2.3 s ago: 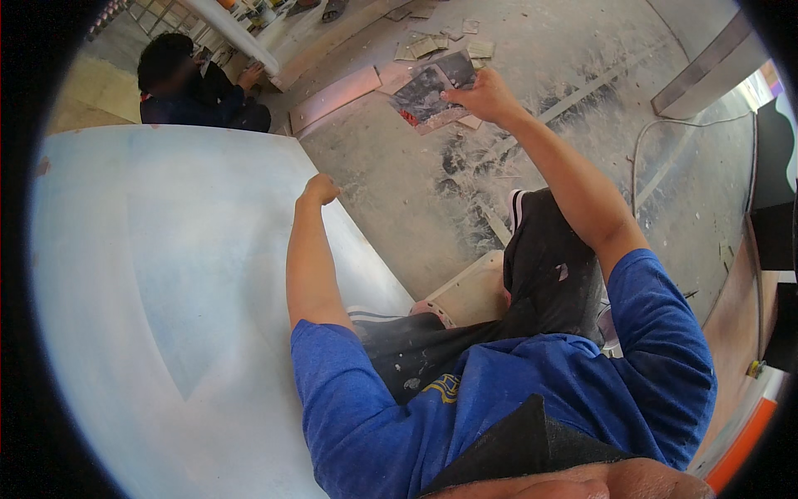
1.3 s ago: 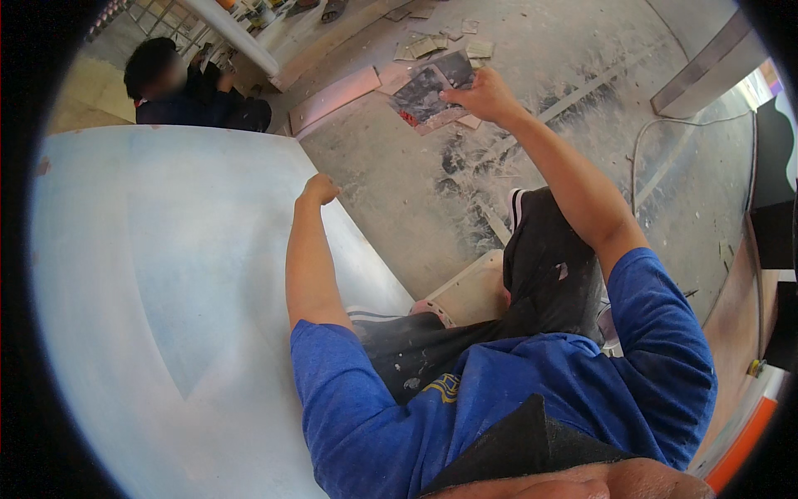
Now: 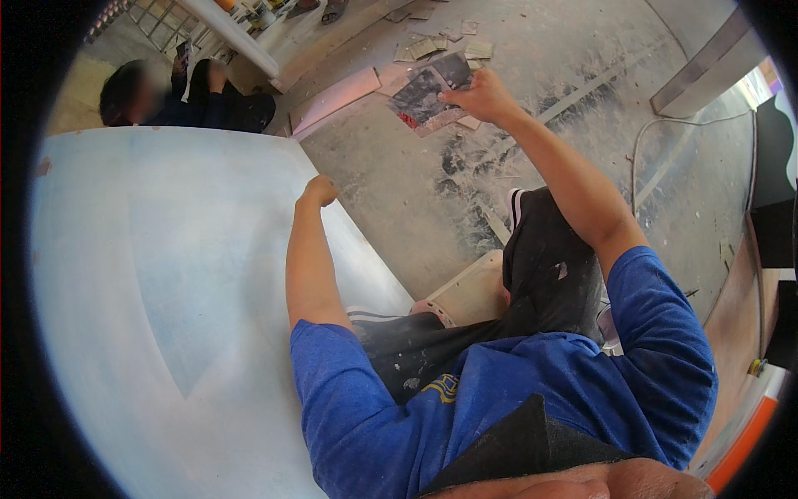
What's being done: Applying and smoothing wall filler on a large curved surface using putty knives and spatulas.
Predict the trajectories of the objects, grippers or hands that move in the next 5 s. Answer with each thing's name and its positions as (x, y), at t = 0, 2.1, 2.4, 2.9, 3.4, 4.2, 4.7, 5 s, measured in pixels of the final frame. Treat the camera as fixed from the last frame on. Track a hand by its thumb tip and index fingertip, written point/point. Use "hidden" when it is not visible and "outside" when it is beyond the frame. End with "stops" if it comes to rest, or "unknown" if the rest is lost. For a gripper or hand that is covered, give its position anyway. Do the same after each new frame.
left hand: (333, 192)/(331, 192) (331, 187)/(330, 191) (330, 181)/(330, 180) (331, 181)/(332, 183) (331, 178)/(333, 182) stops

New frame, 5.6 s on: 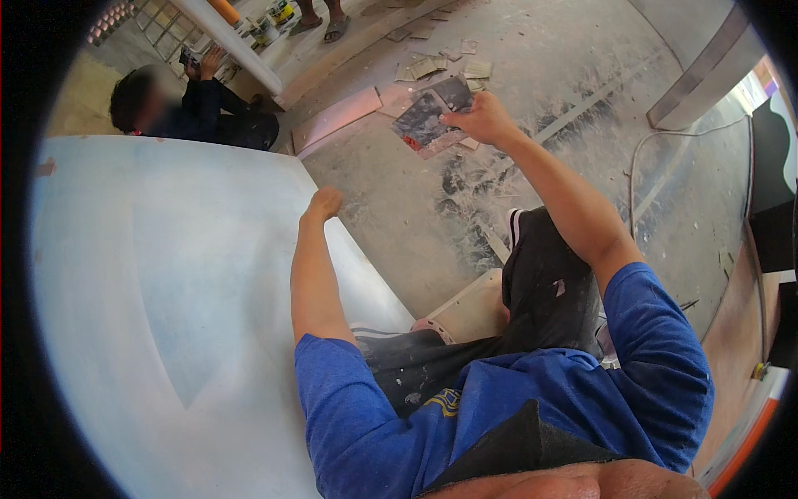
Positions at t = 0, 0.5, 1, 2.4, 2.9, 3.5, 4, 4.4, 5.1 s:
wide metal scraper with red paste: (425, 124) (429, 123) (424, 118) (369, 79) (330, 73) (334, 77) (336, 76) stops
smaller plain metal scraper: (454, 96) (457, 95) (461, 94) (496, 76) (425, 132) (428, 137) stops
left hand: (333, 200)/(333, 203) (338, 182)/(338, 184) (330, 140)/(334, 138) (380, 92)/(396, 95) (373, 85)/(372, 82) (380, 91)/(376, 86) (380, 86)/(385, 83) (379, 94)/(380, 88) (384, 86)/(383, 82)
right hand: (447, 118)/(455, 114) (448, 117)/(458, 116) (448, 113)/(453, 107) (490, 74)/(481, 70) (440, 124)/(433, 116) (443, 125)/(437, 129) (455, 114)/(447, 115) (451, 117)/(446, 118) (448, 121)/(443, 119)

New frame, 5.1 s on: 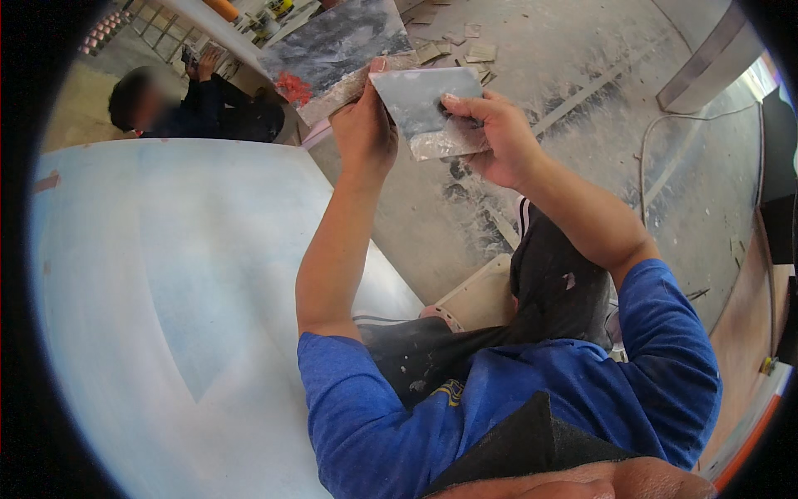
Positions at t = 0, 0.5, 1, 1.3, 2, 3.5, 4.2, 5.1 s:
wide metal scraper with red paste: (338, 56) (331, 57) (333, 57) (337, 130) (404, 145) (394, 167) (709, 217) (651, 262)
smaller plain metal scraper: (434, 112) (443, 110) (449, 95) (472, 80) (478, 162) (585, 255) (526, 367) (592, 348)
left hand: (381, 64)/(381, 61) (371, 62)/(373, 60) (380, 62)/(373, 56) (358, 148)/(355, 144) (404, 173)/(402, 161) (390, 187)/(392, 181) (703, 221)/(697, 224) (652, 260)/(644, 260)
right hand: (449, 97)/(444, 95) (461, 97)/(459, 91) (465, 85)/(459, 81) (487, 87)/(489, 65) (492, 179)/(487, 157) (582, 271)/(592, 272) (528, 378)/(527, 376) (589, 347)/(585, 352)

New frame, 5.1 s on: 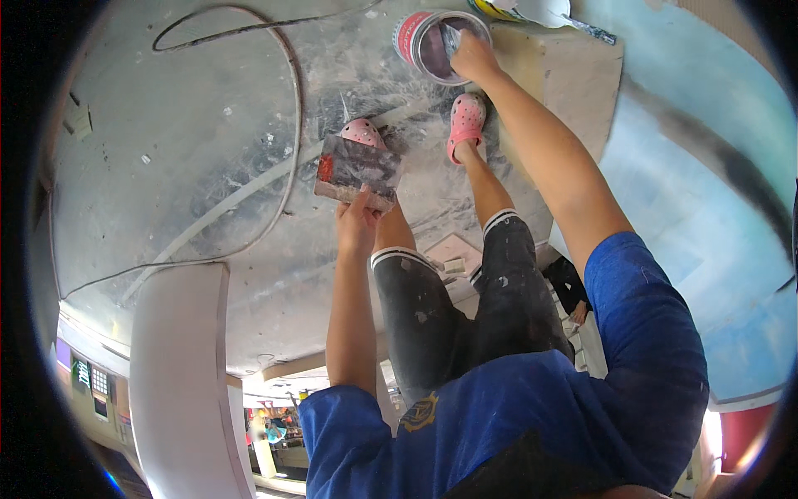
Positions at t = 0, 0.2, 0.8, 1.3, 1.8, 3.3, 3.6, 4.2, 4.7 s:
wide metal scraper with red paste: (358, 173) (361, 170) (366, 126) (439, 71) hidden hidden outside outside hidden
smaller plain metal scraper: (450, 40) (442, 35) (476, 60) (560, 125) hidden hidden hidden (691, 462) (696, 489)
left hand: (369, 187)/(369, 178) (366, 184)/(367, 176) (373, 143)/(372, 133) (430, 114)/(428, 92) unknown
right hand: (460, 52)/(463, 41) (445, 51)/(447, 41) (490, 75)/(495, 63) (596, 150)/(607, 146) outside unknown

